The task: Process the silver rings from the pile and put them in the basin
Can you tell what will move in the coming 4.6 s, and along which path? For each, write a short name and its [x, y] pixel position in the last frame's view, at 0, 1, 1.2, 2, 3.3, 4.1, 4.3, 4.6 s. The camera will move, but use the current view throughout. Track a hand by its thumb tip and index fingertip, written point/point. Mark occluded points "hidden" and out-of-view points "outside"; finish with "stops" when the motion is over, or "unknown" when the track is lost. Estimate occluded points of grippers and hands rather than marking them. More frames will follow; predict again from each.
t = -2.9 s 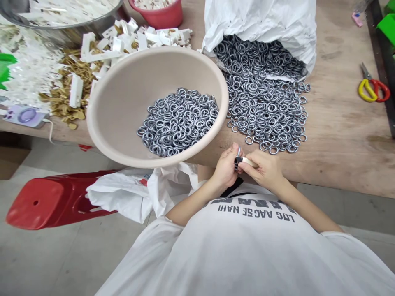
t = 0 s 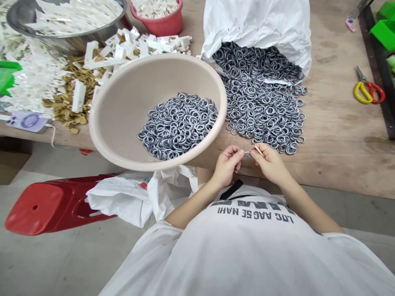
small white-handled knife: [258, 150] [257, 152] [256, 153] [253, 156] stops
handful of silver rings: [236, 167] [233, 159] stops
right hand: [251, 151]/[250, 155] [249, 153]/[250, 157] [248, 154]/[248, 158] [246, 159]/[245, 161] [246, 160]/[244, 163] stops

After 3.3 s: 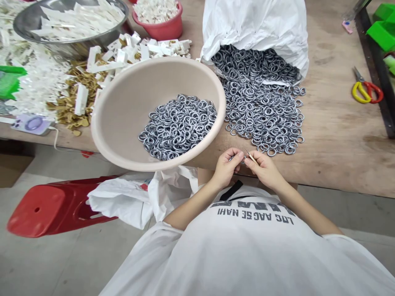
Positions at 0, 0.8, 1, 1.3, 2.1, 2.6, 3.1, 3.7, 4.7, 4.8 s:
handful of silver rings: [231, 160] [231, 161] [231, 161] [232, 161] [237, 167] [240, 172] [240, 168] [239, 170] hidden hidden
silver ring: [244, 157] [244, 159] [244, 159] [245, 159] [246, 155] [246, 156] [244, 158] [244, 159] [250, 168] [250, 167]
left hand: [243, 153]/[241, 158] [244, 155]/[242, 159] [244, 155]/[242, 159] [244, 154]/[242, 159] [244, 153]/[244, 160] [245, 154]/[246, 164] [243, 152]/[244, 163] [243, 154]/[243, 164] [249, 160]/[246, 171] [249, 160]/[246, 171]
right hand: [245, 159]/[243, 163] [245, 161]/[245, 164] [246, 161]/[245, 165] [246, 161]/[245, 164] [247, 157]/[247, 161] [246, 160]/[248, 155] [248, 165]/[248, 167] [247, 168]/[247, 172] [250, 159]/[251, 162] [250, 157]/[251, 162]

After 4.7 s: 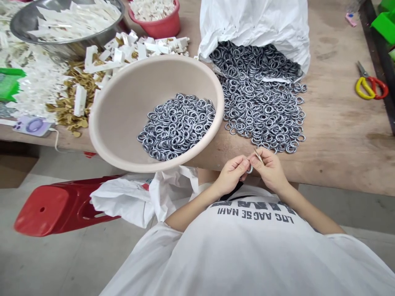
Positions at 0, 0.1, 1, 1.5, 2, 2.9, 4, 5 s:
small white-handled knife: [258, 155] [258, 155] [256, 158] [255, 158] [255, 158] [278, 150] [299, 118] [314, 125]
handful of silver rings: hidden hidden [241, 173] [221, 165] [161, 134] hidden hidden hidden
silver ring: [249, 168] [249, 167] [247, 166] [225, 157] hidden hidden hidden hidden
left hand: [248, 160]/[246, 171] [249, 160]/[246, 171] [248, 159]/[246, 168] [219, 149]/[222, 158] [181, 128]/[181, 127] [253, 137]/[249, 117] [247, 132]/[250, 119] unknown
right hand: [249, 159]/[250, 162] [249, 157]/[251, 162] [249, 160]/[249, 162] [248, 161]/[248, 163] [248, 160]/[249, 163] [271, 149]/[268, 150] [297, 119]/[294, 110] [321, 115]/[308, 118]

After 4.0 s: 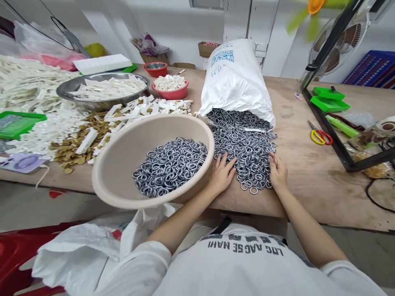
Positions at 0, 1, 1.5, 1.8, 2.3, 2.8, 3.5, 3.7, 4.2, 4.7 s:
small white-handled knife: [273, 159] [286, 163] [286, 163] [286, 164] [285, 162] [286, 161] [250, 175] [246, 183] [244, 185] [258, 180]
small bunch of silver rings: hidden hidden hidden hidden hidden hidden [242, 184] [238, 182] [238, 183] [233, 181]
right hand: [272, 159]/[269, 153] [289, 157]/[282, 158] [289, 157]/[281, 158] [289, 156]/[281, 158] [288, 156]/[279, 157] [289, 155]/[280, 155] [244, 177]/[245, 179] [243, 186]/[243, 186] [244, 185]/[245, 190] [250, 180]/[253, 181]

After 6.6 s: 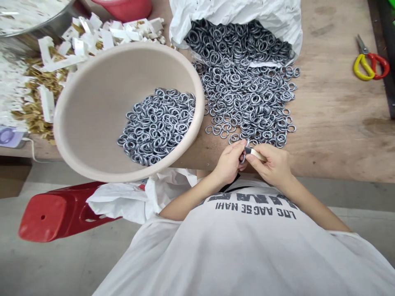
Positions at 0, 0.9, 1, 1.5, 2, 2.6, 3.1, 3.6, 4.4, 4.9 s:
small white-handled knife: [254, 153] [261, 153] [263, 150] [258, 145] [249, 155] [248, 156] [257, 146] [260, 146] [254, 152] [253, 152]
small bunch of silver rings: [243, 155] [232, 150] [231, 150] [244, 155] [239, 157] [239, 158] [231, 157] [241, 159] [239, 160] [238, 161]
silver ring: hidden hidden hidden hidden hidden hidden [244, 137] [246, 149] [243, 151] [241, 156]
left hand: [248, 141]/[244, 152] [234, 142]/[237, 139] [231, 143]/[234, 140] [247, 142]/[246, 153] [244, 138]/[242, 150] [245, 140]/[242, 152] [236, 146]/[235, 157] [244, 147]/[247, 150] [242, 145]/[242, 154] [241, 147]/[242, 160]
right hand: [248, 157]/[251, 159] [256, 155]/[261, 151] [258, 153]/[261, 152] [248, 147]/[249, 146] [246, 160]/[249, 159] [245, 160]/[250, 162] [252, 147]/[256, 145] [251, 145]/[251, 149] [243, 157]/[248, 155] [247, 156]/[249, 157]

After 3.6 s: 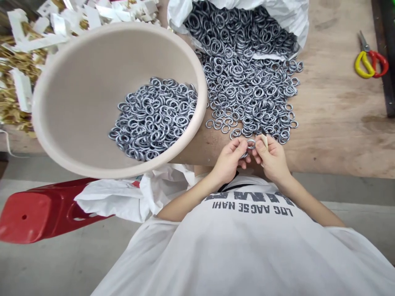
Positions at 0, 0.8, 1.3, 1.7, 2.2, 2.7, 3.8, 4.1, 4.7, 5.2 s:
small white-handled knife: [265, 141] [259, 147] [258, 147] [251, 157] [252, 159] [241, 137] [255, 148] [257, 140] [246, 157] [237, 138]
small bunch of silver rings: [244, 154] [243, 155] [243, 156] [241, 158] [241, 160] [218, 151] [239, 163] [240, 163] [235, 161] [215, 155]
silver ring: [251, 144] [247, 145] [246, 150] [246, 149] [245, 151] [221, 150] hidden hidden hidden hidden
silver ring: [236, 133] [236, 133] [236, 133] [236, 133] [236, 133] [236, 133] [248, 146] [246, 155] [239, 150] [217, 149]
left hand: [248, 142]/[250, 145] [247, 139]/[245, 149] [247, 141]/[246, 155] [244, 140]/[244, 155] [244, 142]/[245, 156] [221, 139]/[220, 150] [246, 143]/[246, 151] [245, 145]/[243, 160] [238, 141]/[238, 155] [215, 139]/[222, 148]
right hand: [256, 140]/[255, 144] [247, 152]/[251, 149] [252, 151]/[253, 152] [247, 162]/[255, 166] [249, 163]/[253, 167] [239, 141]/[239, 133] [244, 154]/[243, 144] [249, 144]/[249, 148] [240, 162]/[251, 168] [233, 144]/[233, 135]

